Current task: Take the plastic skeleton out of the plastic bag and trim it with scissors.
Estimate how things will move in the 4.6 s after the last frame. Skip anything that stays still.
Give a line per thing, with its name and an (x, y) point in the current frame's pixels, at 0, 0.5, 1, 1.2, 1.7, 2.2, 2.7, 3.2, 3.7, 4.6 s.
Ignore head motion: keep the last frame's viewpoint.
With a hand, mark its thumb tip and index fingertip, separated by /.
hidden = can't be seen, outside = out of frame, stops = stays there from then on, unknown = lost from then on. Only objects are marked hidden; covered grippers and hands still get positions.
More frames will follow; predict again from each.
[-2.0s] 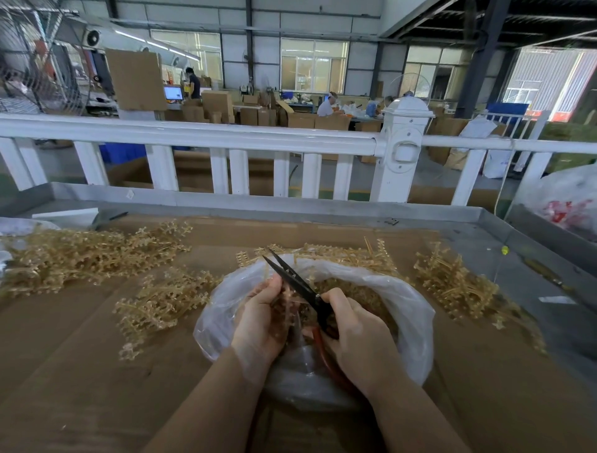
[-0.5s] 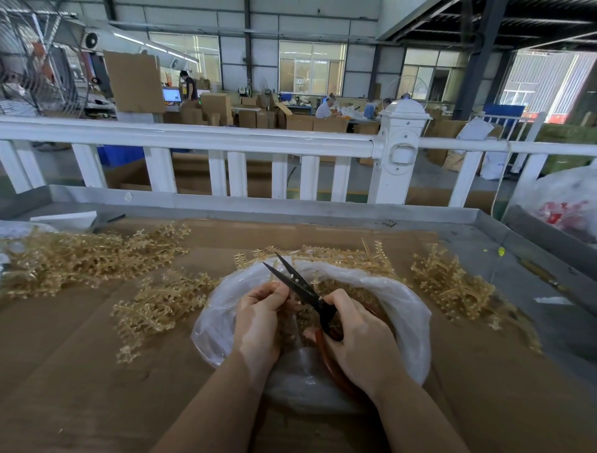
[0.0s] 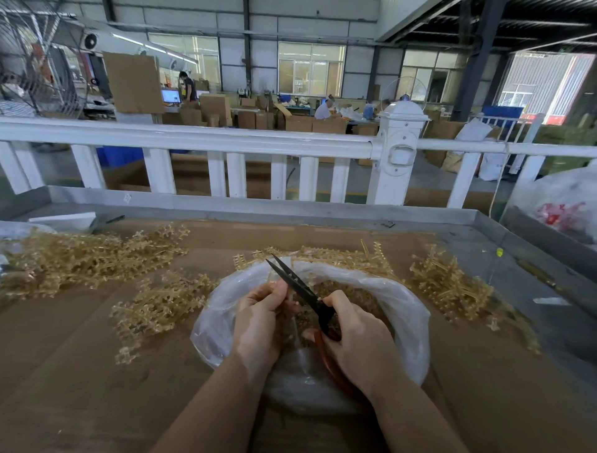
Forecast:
translucent golden plastic skeleton: (288, 294) (289, 295) (281, 288) (279, 285) (275, 286) (281, 282) (281, 281) (286, 281) (286, 279) (276, 273)
left hand: (289, 283)/(291, 289) (291, 285)/(295, 290) (272, 275)/(286, 273) (278, 278)/(281, 267) (274, 284)/(273, 275) (284, 281)/(286, 277) (280, 282)/(290, 277) (286, 285)/(290, 281) (287, 283)/(287, 283) (272, 280)/(284, 275)
right hand: (305, 327)/(319, 303) (301, 328)/(319, 305) (304, 325)/(324, 303) (304, 326)/(322, 304) (298, 332)/(316, 306) (303, 323)/(318, 304) (301, 324)/(316, 303) (304, 321)/(316, 303) (302, 323)/(319, 303) (317, 322)/(326, 301)

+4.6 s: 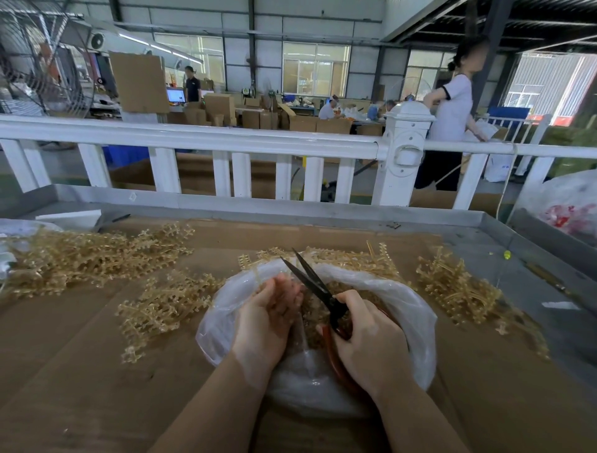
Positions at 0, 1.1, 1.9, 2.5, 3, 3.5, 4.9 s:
translucent golden plastic skeleton: (282, 274) (284, 258) (296, 269) (289, 266) (281, 263) (282, 260) (285, 265)
left hand: (277, 281)/(289, 276) (273, 278)/(283, 263) (297, 286)/(301, 278) (290, 285)/(290, 270) (278, 283)/(281, 268) (278, 283)/(282, 269) (285, 288)/(283, 274)
right hand: (322, 324)/(332, 303) (331, 318)/(342, 295) (326, 321)/(337, 297) (320, 325)/(329, 302) (308, 336)/(322, 305) stops

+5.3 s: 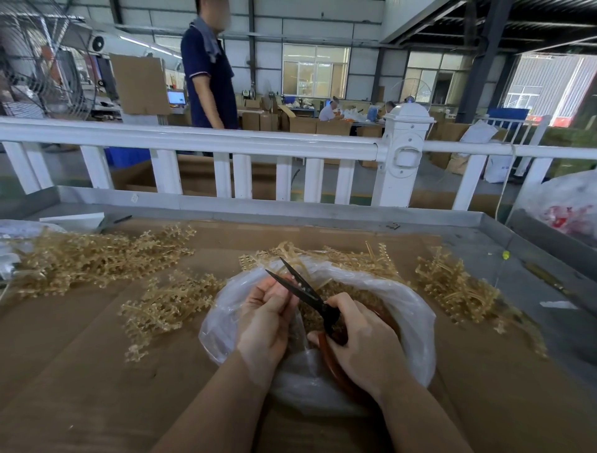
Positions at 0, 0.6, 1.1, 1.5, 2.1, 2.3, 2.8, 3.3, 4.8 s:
translucent golden plastic skeleton: (286, 266) (288, 267) (289, 268) (292, 269) (295, 271) (296, 271) (296, 275) (301, 281) (305, 283)
left hand: (285, 287)/(287, 276) (286, 286)/(283, 275) (286, 284)/(281, 275) (290, 288)/(290, 272) (294, 293)/(295, 283) (294, 294)/(294, 281) (289, 281)/(300, 278) (293, 287)/(296, 282) (299, 290)/(302, 287)

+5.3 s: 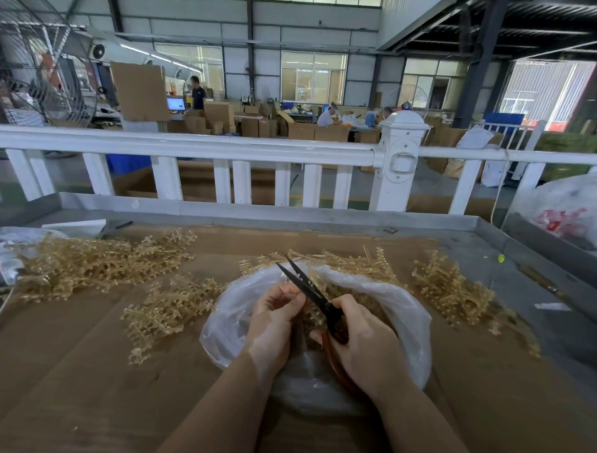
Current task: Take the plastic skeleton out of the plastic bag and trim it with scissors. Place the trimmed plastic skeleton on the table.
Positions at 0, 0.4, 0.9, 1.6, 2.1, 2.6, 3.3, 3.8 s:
black scissors with red-brown handles: (326, 308) (327, 310) (328, 308) (343, 293) (341, 295) stops
translucent golden plastic skeleton: (307, 290) (307, 291) (306, 288) (317, 235) (311, 259) hidden hidden hidden
left hand: (304, 299)/(306, 296) (304, 298)/(302, 293) (299, 294)/(298, 292) (302, 242)/(308, 233) (284, 260)/(291, 264) (258, 278)/(270, 255) (256, 266)/(255, 260) (259, 264)/(257, 277)
right hand: (311, 326)/(327, 308) (311, 325)/(326, 303) (309, 328)/(328, 309) (327, 309)/(345, 296) (328, 317)/(345, 298) (333, 324)/(344, 303) stops

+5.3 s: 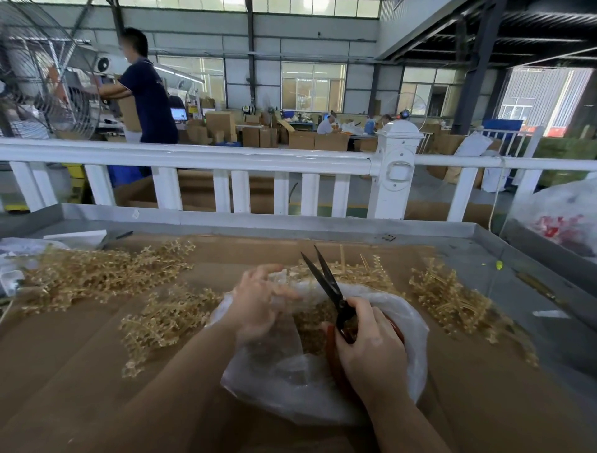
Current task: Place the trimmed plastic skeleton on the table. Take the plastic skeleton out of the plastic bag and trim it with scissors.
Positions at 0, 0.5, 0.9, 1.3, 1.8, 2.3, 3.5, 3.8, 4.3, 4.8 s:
black scissors with red-brown handles: (339, 301) (337, 304) (338, 305) (338, 307) (332, 309) (327, 312) (323, 316) stops
translucent golden plastic skeleton: (276, 280) (281, 289) (285, 297) (285, 303) (262, 290) (263, 287) (261, 282) (262, 280) (259, 279) (263, 275)
left hand: (280, 303)/(305, 294) (298, 313)/(248, 286) (304, 306)/(299, 307) (317, 318)/(297, 297) (272, 289)/(280, 284) (269, 288)/(272, 286) (286, 301)/(280, 291) (285, 300)/(280, 291) (283, 297)/(275, 293) (289, 292)/(283, 289)
right hand: (328, 327)/(344, 305) (326, 327)/(340, 306) (328, 324)/(341, 302) (330, 329)/(340, 307) (319, 332)/(332, 306) (313, 337)/(327, 306) (310, 338)/(320, 309) stops

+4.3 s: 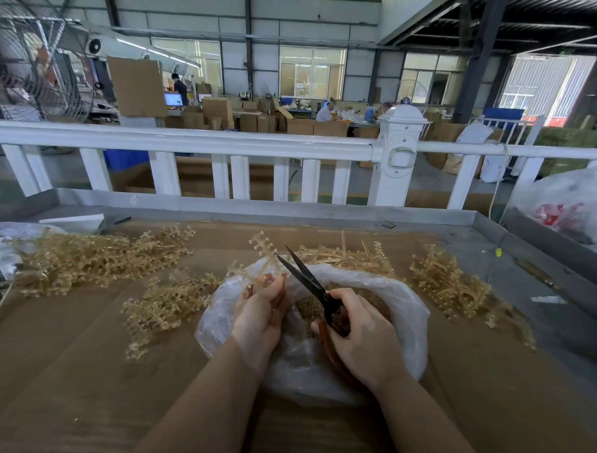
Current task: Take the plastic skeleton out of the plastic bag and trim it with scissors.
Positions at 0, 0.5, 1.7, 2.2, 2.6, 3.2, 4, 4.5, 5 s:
translucent golden plastic skeleton: (261, 264) (265, 260) (273, 255) (271, 256) (270, 260) (273, 264) (269, 258) (269, 259) (272, 254)
left hand: (285, 282)/(277, 277) (291, 277)/(285, 274) (296, 275)/(295, 264) (293, 277)/(290, 267) (296, 279)/(288, 274) (303, 285)/(295, 281) (303, 278)/(302, 277) (301, 285)/(298, 277) (298, 288)/(299, 281)
right hand: (312, 323)/(326, 295) (311, 322)/(324, 293) (310, 315)/(328, 282) (309, 319)/(325, 289) stops

